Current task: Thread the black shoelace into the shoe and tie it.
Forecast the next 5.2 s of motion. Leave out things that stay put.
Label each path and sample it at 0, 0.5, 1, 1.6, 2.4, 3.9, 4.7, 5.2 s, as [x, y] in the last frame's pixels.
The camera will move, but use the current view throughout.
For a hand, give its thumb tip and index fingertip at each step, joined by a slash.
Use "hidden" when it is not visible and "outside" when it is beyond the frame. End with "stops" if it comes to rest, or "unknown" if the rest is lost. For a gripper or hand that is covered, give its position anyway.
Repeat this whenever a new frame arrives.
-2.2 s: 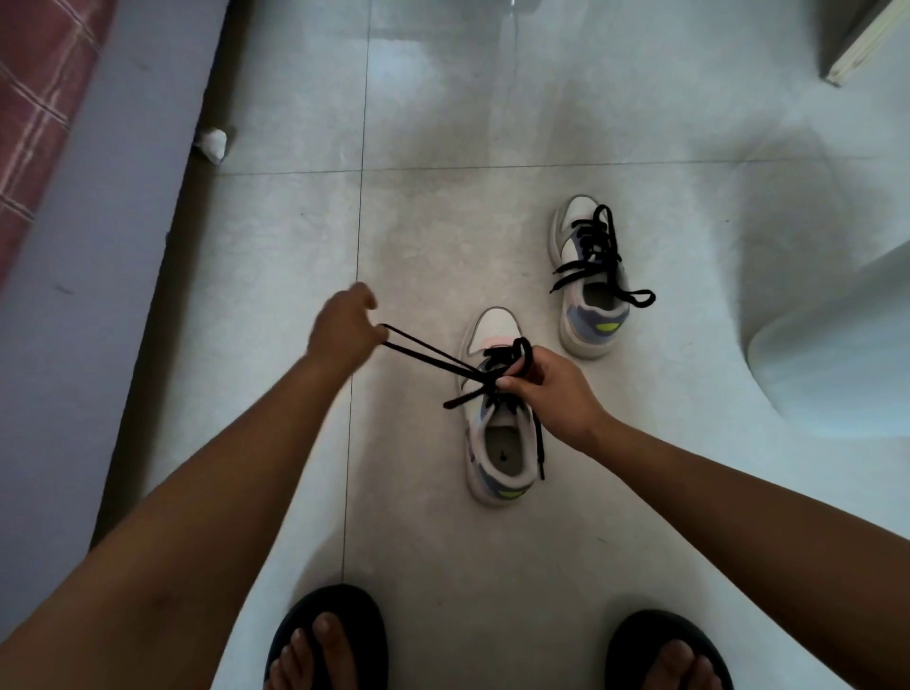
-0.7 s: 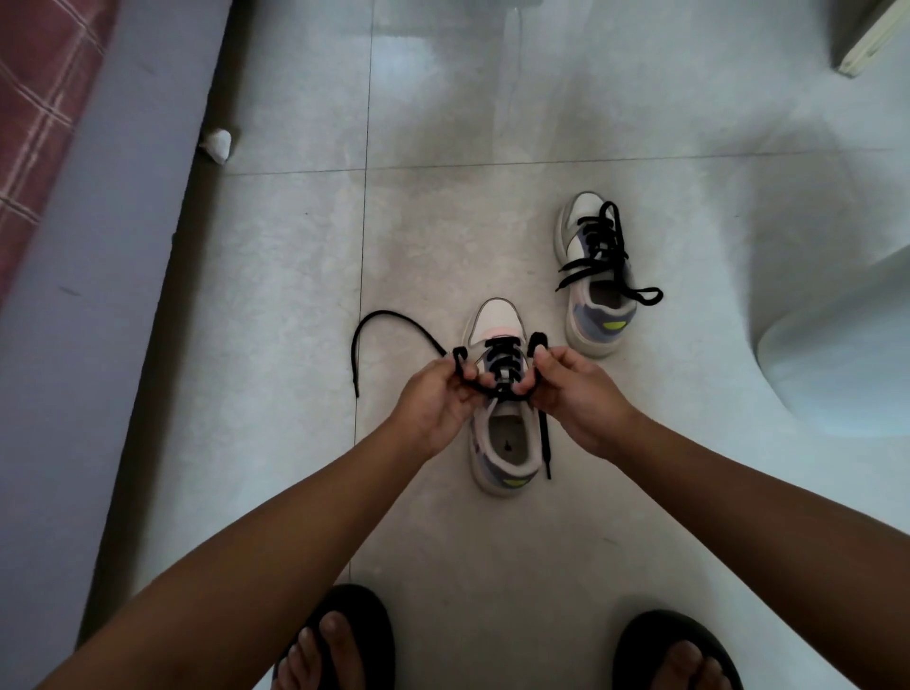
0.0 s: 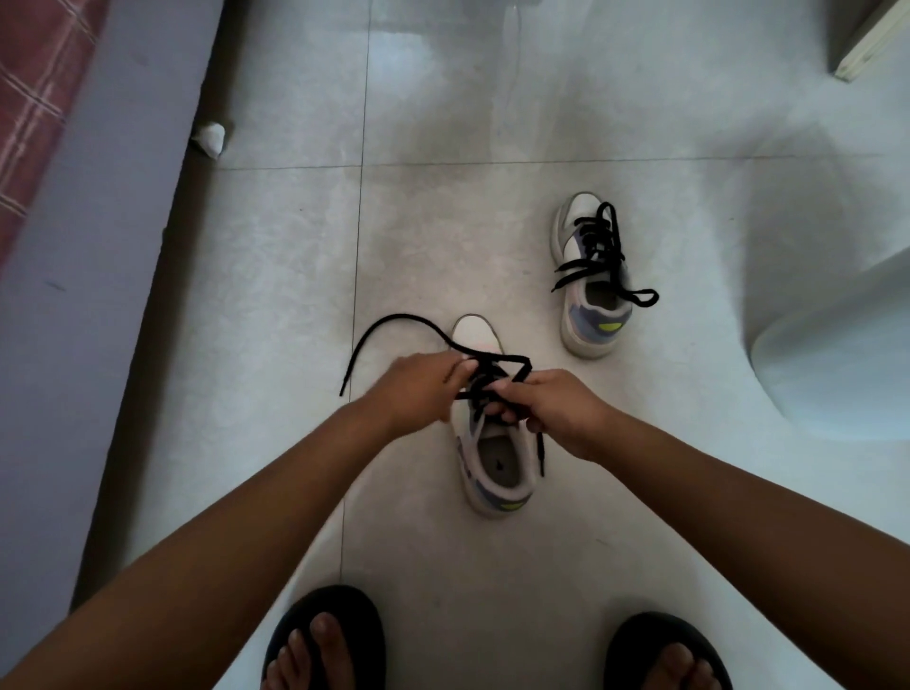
black shoelace: [483, 381] [488, 388] [498, 388] [486, 395] [475, 386] [479, 382] [488, 405] [495, 404]
left hand: [468, 366]/[455, 388] [482, 369]/[500, 360] [501, 396]/[500, 362] [430, 369]/[425, 349] [392, 349]/[391, 350] [477, 309]/[480, 315] [497, 433]/[477, 452] [492, 385]/[508, 385]
right hand: [495, 387]/[491, 396] [499, 416]/[494, 406] [510, 391]/[522, 383] [521, 406]/[549, 426] [531, 408]/[543, 432] [476, 384]/[476, 400] [500, 408]/[514, 393] [519, 391]/[513, 378]

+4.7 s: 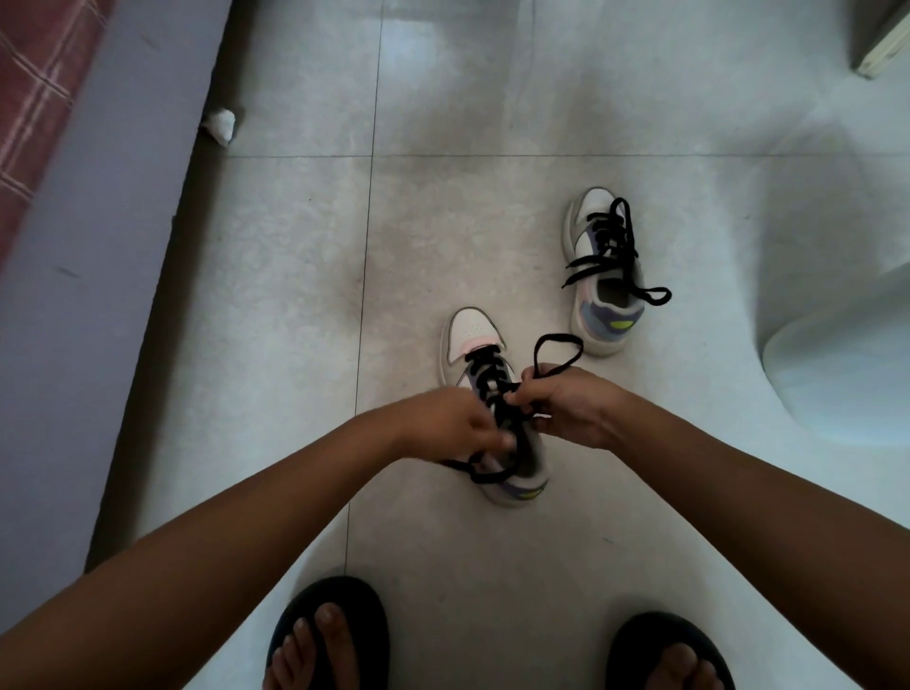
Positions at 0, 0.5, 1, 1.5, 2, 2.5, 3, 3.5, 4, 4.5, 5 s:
white sneaker with pastel panels: [493, 401] [501, 415] [499, 411] [497, 412] [497, 410] [475, 392] [460, 376] stops
white sneaker with pastel panels: [603, 270] [603, 270] [603, 270] [603, 270] [603, 270] [603, 270] [578, 376] [558, 404] stops
black shoelace: [500, 401] [507, 400] [496, 397] [492, 397] [467, 357] stops
black shoelace: [611, 253] [611, 253] [611, 253] [611, 253] [611, 253] [611, 253] [611, 253] [565, 377] [550, 396] [561, 398] [558, 393]
left hand: [505, 429]/[485, 448] [501, 381]/[517, 381] [431, 360]/[425, 357] [417, 358]/[410, 367] [388, 354]/[366, 341] [533, 472]/[478, 376] [502, 432]/[457, 346] [553, 421]/[553, 381] [514, 341]/[524, 318] [578, 410]/[572, 387] [531, 348]/[533, 352]
right hand: [508, 404]/[523, 389] [528, 388]/[522, 374] [540, 418]/[546, 421] [550, 419]/[553, 422] [624, 377]/[625, 372] [580, 339]/[583, 317] [583, 459]/[589, 436] [561, 376]/[571, 370] [582, 427]/[559, 407] [585, 414]/[595, 407] [600, 388]/[597, 391]

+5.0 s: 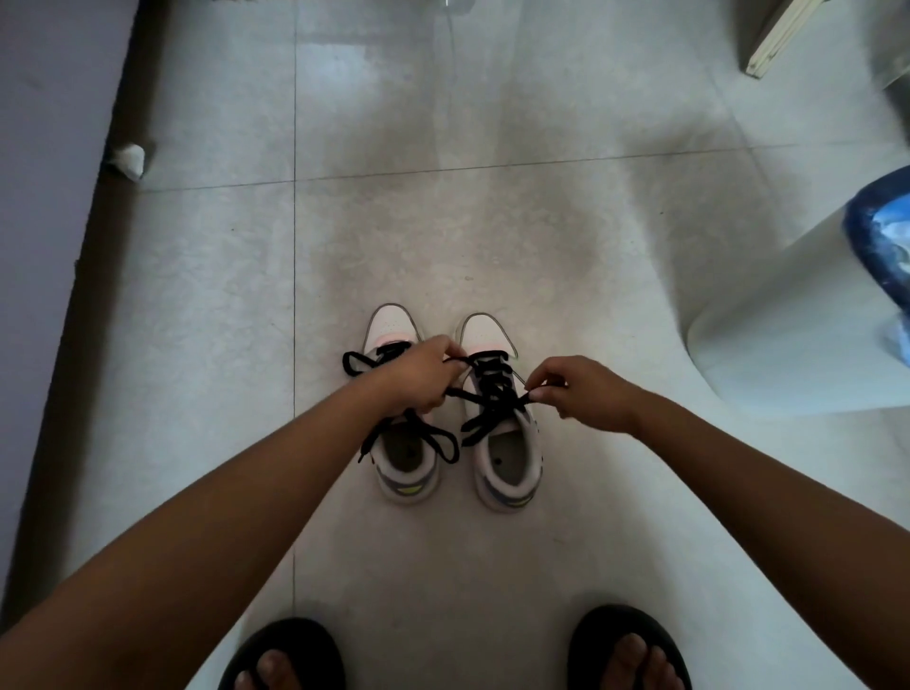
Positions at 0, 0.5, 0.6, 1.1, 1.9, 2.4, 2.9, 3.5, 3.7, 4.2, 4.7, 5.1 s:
white sneaker with pastel panels: [499, 411] [497, 411] [497, 410] [499, 412] [499, 410] [497, 412] [499, 412] [499, 413] [499, 412] [501, 417] [501, 430] [503, 432]
black shoelace: [495, 401] [505, 394] [505, 395] [509, 404] [510, 405] [502, 410] [506, 410] [505, 409] [509, 411] [519, 421] [515, 430] [516, 432]
left hand: [461, 360]/[464, 364] [509, 412]/[485, 400] [495, 408]/[480, 395] [498, 386]/[498, 367] [491, 401]/[489, 393] [468, 408]/[466, 411] [487, 375]/[488, 380] [484, 374]/[479, 372] [497, 385]/[488, 384] [492, 386]/[496, 384] [494, 401]/[483, 406] [497, 402]/[481, 408]
right hand: [532, 392]/[530, 395] [553, 362]/[552, 366] [554, 358]/[553, 364] [554, 373]/[549, 365] [567, 382]/[562, 370] [582, 410]/[581, 402] [499, 379]/[497, 371] [509, 380]/[510, 374] [507, 387]/[520, 393] [514, 391]/[513, 400] [501, 399]/[518, 411] [509, 398]/[514, 418]

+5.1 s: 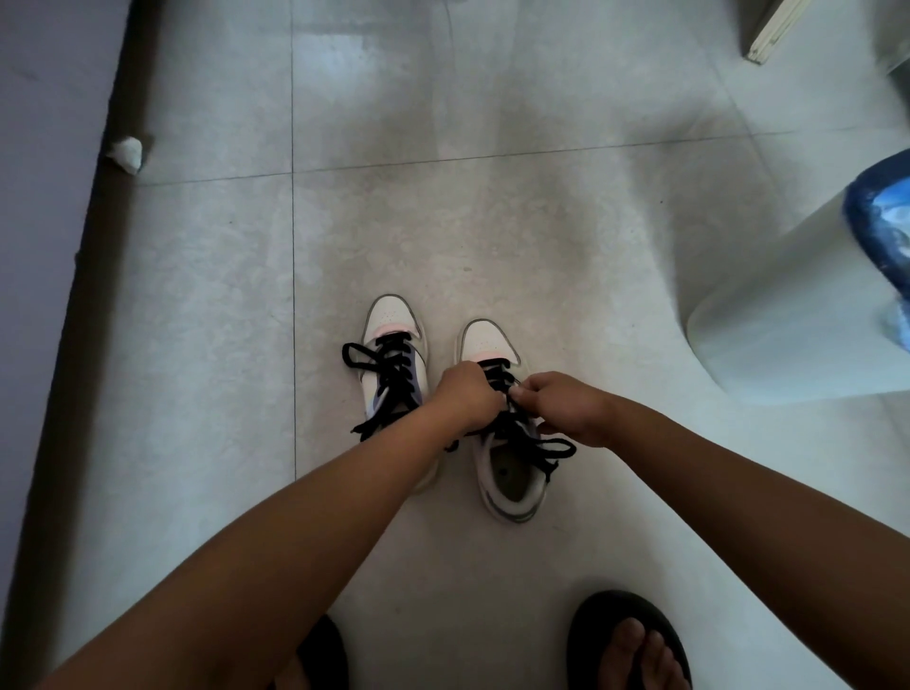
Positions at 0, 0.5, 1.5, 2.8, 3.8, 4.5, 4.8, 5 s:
left hand: [496, 391]/[480, 398] [503, 390]/[495, 387] [501, 404]/[487, 423] [512, 409]/[500, 419] [494, 421]/[482, 426] [503, 429]/[494, 425] [524, 455]/[490, 388] [527, 449]/[490, 371]
right hand: [508, 387]/[512, 407] [512, 391]/[520, 405] [521, 411]/[536, 422] [522, 414]/[521, 428] [528, 434]/[536, 432] [530, 470]/[528, 452] [524, 430]/[516, 410] [522, 426]/[508, 407]

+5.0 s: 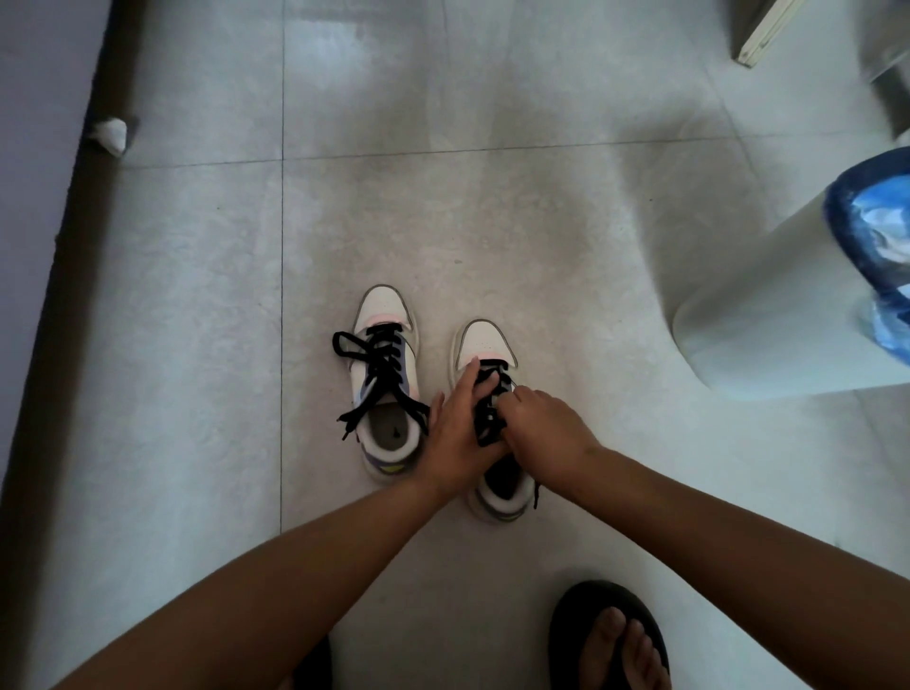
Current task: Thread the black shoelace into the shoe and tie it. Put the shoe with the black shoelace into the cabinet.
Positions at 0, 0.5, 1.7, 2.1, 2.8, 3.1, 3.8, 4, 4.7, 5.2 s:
white sneaker with pastel panels: [385, 383] [385, 383] [382, 385] [384, 386] [383, 391] [391, 391] [406, 405] [407, 405] [399, 343] hidden
white sneaker with pastel panels: [495, 418] [493, 418] [489, 422] [489, 422] [489, 422] [489, 422] [475, 386] [475, 387] [476, 273] hidden
black shoelace: [381, 370] [381, 370] [375, 365] [379, 360] [376, 364] [386, 372] [404, 399] [404, 399] [384, 313] hidden
black shoelace: [492, 408] [495, 413] [427, 388] [427, 388] [427, 388] [427, 388] [427, 388] [427, 388] [449, 204] hidden
left hand: [513, 440]/[478, 362] [514, 437]/[494, 373] [365, 410]/[354, 410] [378, 391]/[379, 369] [376, 392]/[373, 365] [401, 414]/[379, 367] [402, 455]/[390, 414] [397, 443]/[387, 412] [247, 215]/[243, 221] unknown
right hand: [509, 416]/[496, 398] [506, 422]/[500, 412] [383, 379]/[386, 356] [389, 384]/[386, 363] [410, 401]/[391, 392] [411, 422]/[400, 377] [463, 561]/[436, 482] [431, 545]/[434, 487] [415, 363]/[419, 318] unknown

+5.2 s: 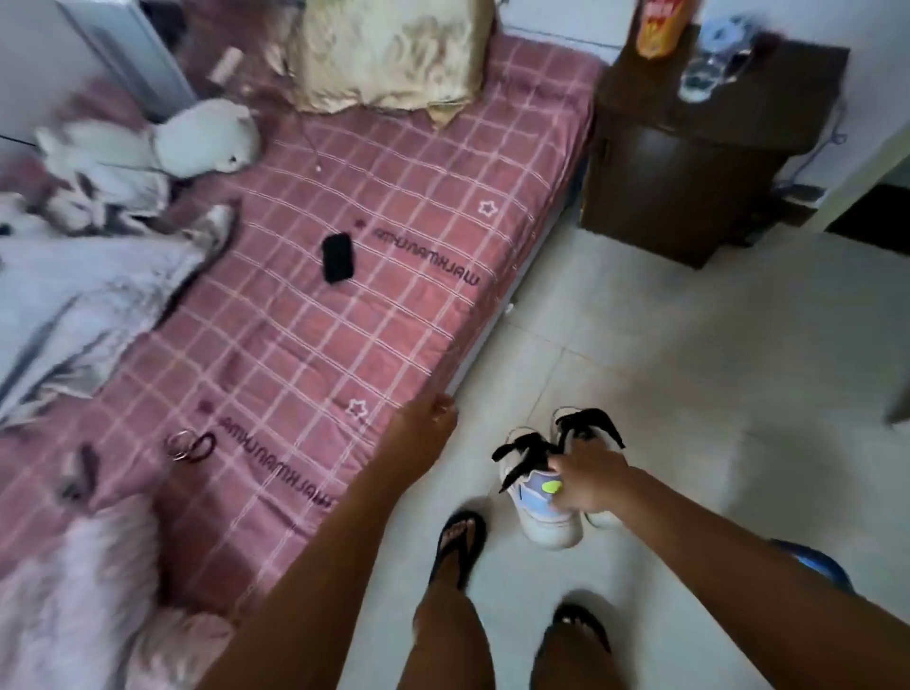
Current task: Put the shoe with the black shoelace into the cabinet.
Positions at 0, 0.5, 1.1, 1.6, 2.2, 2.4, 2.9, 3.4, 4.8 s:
white sneaker with pastel panels: [537, 487] outside outside outside outside outside outside outside hidden
white sneaker with pastel panels: [590, 455] [456, 651] outside outside outside outside outside outside hidden
black shoelace: [526, 454] [360, 659] outside outside outside outside outside outside hidden
black shoelace: [589, 425] outside outside outside outside outside outside outside hidden
left hand: [446, 415]/[446, 412] outside outside unknown
right hand: [546, 496]/[546, 466] outside/[396, 689] outside outside outside outside outside outside unknown

